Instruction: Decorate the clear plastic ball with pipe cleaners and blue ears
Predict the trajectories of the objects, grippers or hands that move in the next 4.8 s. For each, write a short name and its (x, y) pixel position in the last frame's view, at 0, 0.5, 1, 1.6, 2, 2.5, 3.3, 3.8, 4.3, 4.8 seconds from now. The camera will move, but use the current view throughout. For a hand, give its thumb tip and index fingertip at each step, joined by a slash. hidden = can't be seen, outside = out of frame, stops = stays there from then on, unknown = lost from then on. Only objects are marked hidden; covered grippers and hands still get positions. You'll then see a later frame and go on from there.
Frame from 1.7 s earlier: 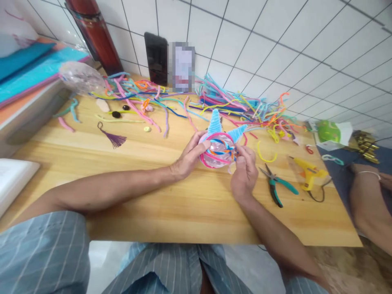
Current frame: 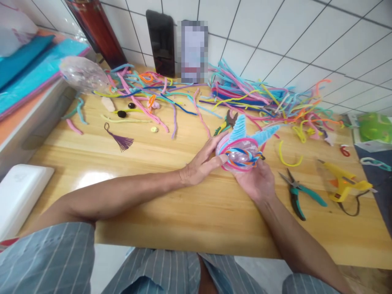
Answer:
clear plastic ball with pipe cleaners and blue ears: (239, 152) (239, 151) (235, 153) (234, 155) (233, 158) (230, 155) stops
left hand: (227, 157)/(233, 134) (227, 152)/(232, 133) (237, 157)/(227, 139) (212, 139)/(212, 124) (236, 177)/(243, 162) (229, 169)/(240, 154) (226, 166)/(235, 154) stops
right hand: (255, 156)/(241, 148) (254, 157)/(240, 146) (246, 164)/(247, 143) (247, 163)/(245, 146) (240, 164)/(241, 147) (238, 164)/(236, 143) (238, 164)/(234, 143) (237, 164)/(235, 144) (243, 162)/(235, 144) (239, 161)/(235, 144)

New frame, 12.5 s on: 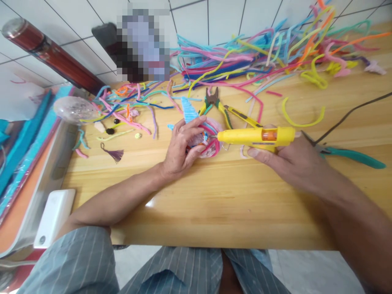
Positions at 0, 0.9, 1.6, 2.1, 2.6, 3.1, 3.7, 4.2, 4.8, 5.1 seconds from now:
yellow hot glue gun: (262, 137) (264, 136) (270, 135) outside outside (379, 121) stops
left hand: (202, 151)/(204, 133) (203, 150)/(205, 132) (203, 148)/(206, 132) (205, 148)/(207, 134) (210, 149)/(209, 135) (216, 152)/(214, 135) (219, 158)/(219, 135) stops
right hand: (247, 149)/(254, 155) (246, 148)/(252, 153) (251, 147)/(263, 155) (384, 121)/(377, 125) (387, 121)/outside (219, 147)/(210, 137) (222, 145)/(209, 139) (223, 146)/(210, 147) (215, 147)/(212, 148) (217, 147)/(212, 148)

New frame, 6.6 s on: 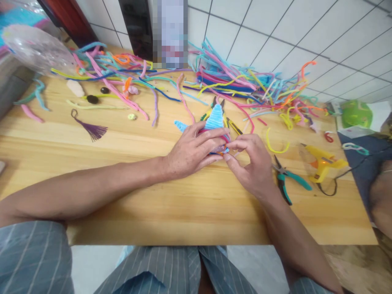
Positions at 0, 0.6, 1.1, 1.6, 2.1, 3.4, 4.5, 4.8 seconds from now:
left hand: (221, 161)/(223, 144) (219, 158)/(225, 142) (219, 158)/(225, 142) (219, 157)/(225, 143) (220, 159)/(228, 144) (197, 126)/(189, 136) (222, 153)/(211, 120) (223, 154)/(211, 119)
right hand: (226, 152)/(224, 147) (226, 151)/(225, 146) (226, 150)/(237, 137) (223, 151)/(232, 132) (224, 149)/(232, 132) (228, 146)/(231, 131) (229, 146)/(230, 132) (229, 145)/(228, 132)

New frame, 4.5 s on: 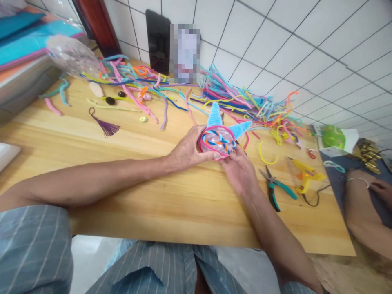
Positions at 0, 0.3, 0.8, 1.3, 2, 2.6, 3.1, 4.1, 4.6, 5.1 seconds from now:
right hand: (228, 152)/(229, 141) (228, 151)/(227, 140) (225, 154)/(228, 137) (224, 155)/(230, 138) (223, 155)/(227, 138) (225, 154)/(230, 138) (227, 153)/(230, 137) (219, 156)/(228, 144) (226, 155)/(227, 144) (224, 155)/(225, 142)

